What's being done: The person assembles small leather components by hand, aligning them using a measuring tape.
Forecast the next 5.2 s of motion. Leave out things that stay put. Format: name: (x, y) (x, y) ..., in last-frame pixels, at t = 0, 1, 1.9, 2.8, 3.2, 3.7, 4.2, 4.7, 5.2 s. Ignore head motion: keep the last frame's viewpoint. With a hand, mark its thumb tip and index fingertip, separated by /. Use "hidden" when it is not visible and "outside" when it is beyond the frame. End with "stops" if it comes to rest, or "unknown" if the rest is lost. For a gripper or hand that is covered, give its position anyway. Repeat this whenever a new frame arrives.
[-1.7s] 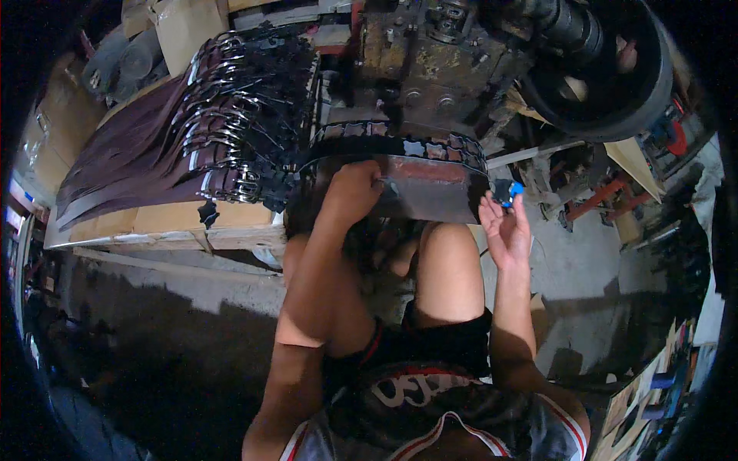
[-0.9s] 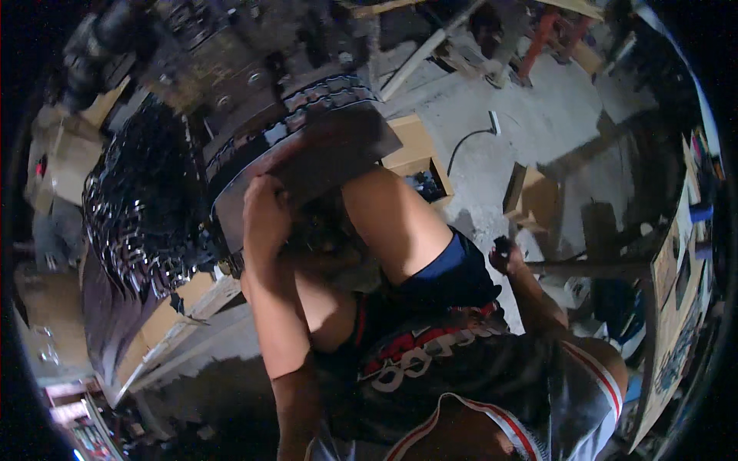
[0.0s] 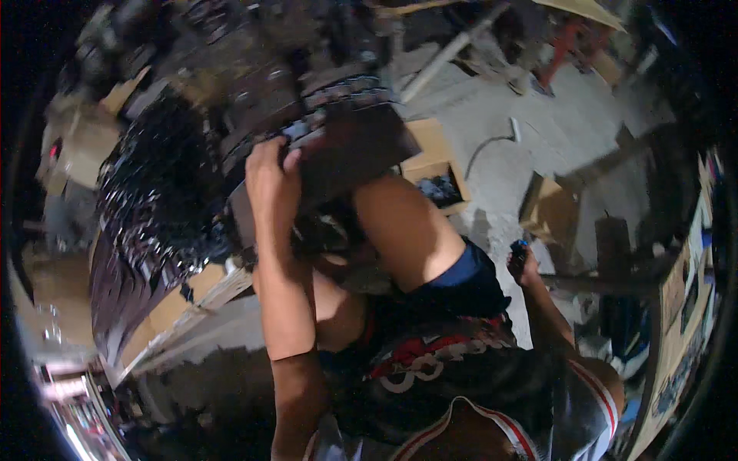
blue cutting die: (518, 256) (326, 113) (311, 120) (310, 121) (310, 121) stops
black leather strip with cutouts: (302, 124) (317, 115) (311, 122) (307, 126) stops
left hand: (299, 153)/(282, 138) (285, 155)/(283, 138) (277, 157)/(277, 141) (299, 148)/(284, 127) (303, 139)/(286, 119) (268, 128)/(260, 129) (264, 130)/(255, 131) (275, 148)/(264, 137) (277, 146)/(264, 135)
right hand: (525, 244)/(515, 248) (340, 121)/(331, 89) (328, 127)/(319, 84) (325, 129)/(315, 84) (324, 129)/(315, 86) (330, 123)/(318, 82) (329, 118)/(321, 83) (350, 84)/(350, 62) (374, 64)/(377, 51)

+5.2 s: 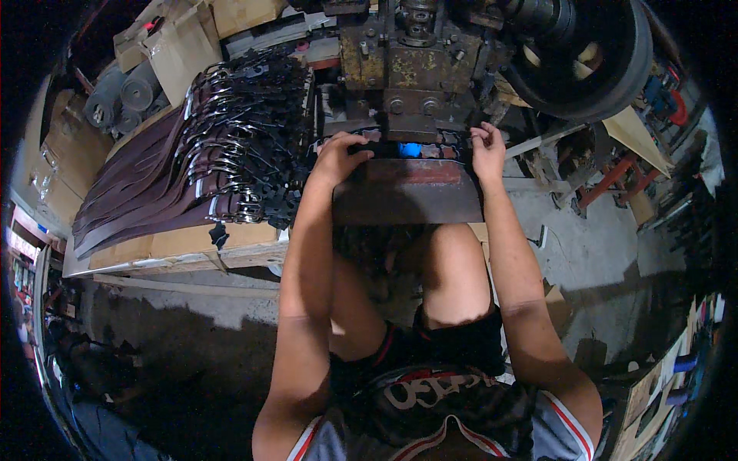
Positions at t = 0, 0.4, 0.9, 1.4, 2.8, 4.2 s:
blue cutting die: (409, 150) (409, 150) (442, 135) (415, 150) stops
left hand: (370, 156)/(363, 141) (369, 153)/(365, 141) (384, 156)/(383, 143) (385, 157)/(382, 147) (396, 160)/(389, 139) (363, 147)/(360, 137)
right hand: (475, 134)/(481, 125) (460, 136)/(469, 117) (441, 144)/(442, 127) (419, 157)/(417, 131) (418, 159)/(422, 122) (471, 128)/(482, 116)

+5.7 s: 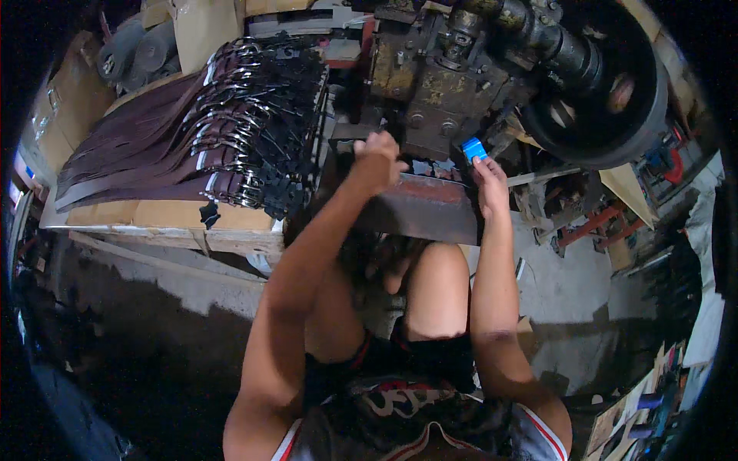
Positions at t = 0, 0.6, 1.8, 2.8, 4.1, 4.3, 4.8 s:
blue cutting die: (473, 150) (484, 170) (431, 166) (418, 168) stops
left hand: (403, 170)/(394, 153) (444, 167)/(442, 159) (400, 176)/(406, 166) (405, 175)/(408, 150) (400, 173)/(404, 148) (396, 171)/(397, 148) (369, 152)/(358, 143)
right hand: (476, 158)/(473, 155) (492, 178)/(479, 174) (438, 173)/(449, 149) (426, 180)/(437, 147) (427, 179)/(439, 145) (435, 176)/(443, 144) (455, 166)/(463, 145)

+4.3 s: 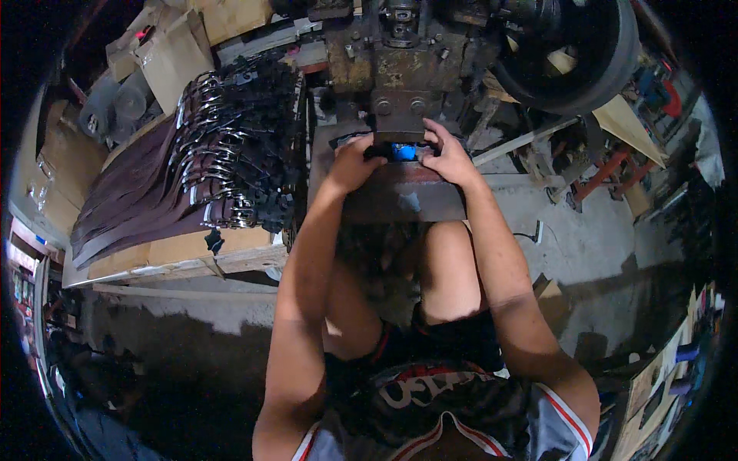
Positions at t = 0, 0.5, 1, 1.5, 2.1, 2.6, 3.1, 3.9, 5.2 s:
blue cutting die: (404, 151) (402, 150) (402, 150) (402, 150) (399, 151) (442, 126) (404, 151) stops
left hand: (383, 160)/(379, 139) (353, 149)/(342, 142) (349, 145)/(340, 146) (347, 146)/(339, 147) (344, 148)/(337, 147) (362, 144)/(354, 143) (368, 148)/(359, 145) (364, 146)/(357, 145) (362, 146)/(356, 144)
right hand: (422, 157)/(424, 123) (441, 142)/(445, 119) (459, 133)/(466, 119) (467, 128)/(475, 117) (407, 152)/(413, 120) (437, 137)/(445, 122) (409, 162)/(407, 136) (409, 162)/(410, 128) (410, 162)/(414, 126)

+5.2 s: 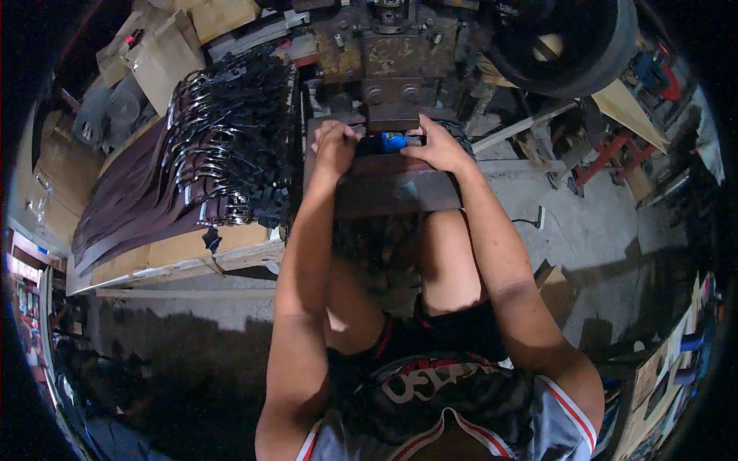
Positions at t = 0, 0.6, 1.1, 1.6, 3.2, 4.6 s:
blue cutting die: (394, 142) (398, 140) (391, 140) (391, 140) (451, 128) (419, 150)
black leather strip with cutouts: (384, 143) (385, 141) (376, 140) (381, 140) (403, 139) (398, 141)
left hand: (355, 137)/(349, 135) (358, 129)/(350, 131) (345, 133)/(341, 135) (332, 131)/(330, 127) (384, 147)/(379, 139) (335, 120)/(340, 124)
right hand: (405, 151)/(407, 115) (416, 150)/(425, 111) (409, 147)/(418, 113) (459, 118)/(466, 102) (459, 127)/(453, 127) (423, 151)/(424, 140)

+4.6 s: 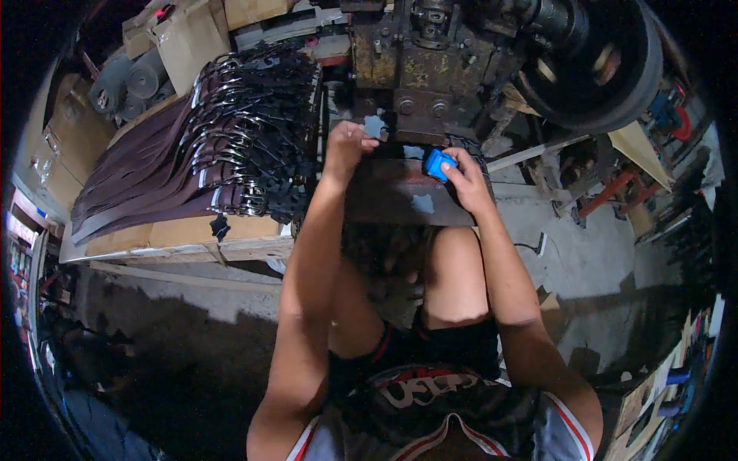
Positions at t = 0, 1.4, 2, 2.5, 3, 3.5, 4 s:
blue cutting die: (439, 165) (486, 154) (486, 154) (488, 153) (486, 155) (484, 154) (480, 151)
gray star-shaped leather piece: (423, 204) (423, 204) (423, 204) (423, 204) (430, 203) (439, 201) (450, 199)
left hand: (360, 123)/(364, 128) (432, 159)/(431, 150) (432, 156)/(420, 156) (423, 186)/(423, 179) (439, 225)/(437, 189) (438, 214)/(437, 207) (458, 213)/(459, 199)
right hand: (443, 167)/(444, 155) (499, 150)/(485, 148) (498, 149)/(484, 147) (499, 148)/(486, 148) (500, 151)/(487, 150) (497, 150)/(484, 145) (492, 148)/(483, 142)

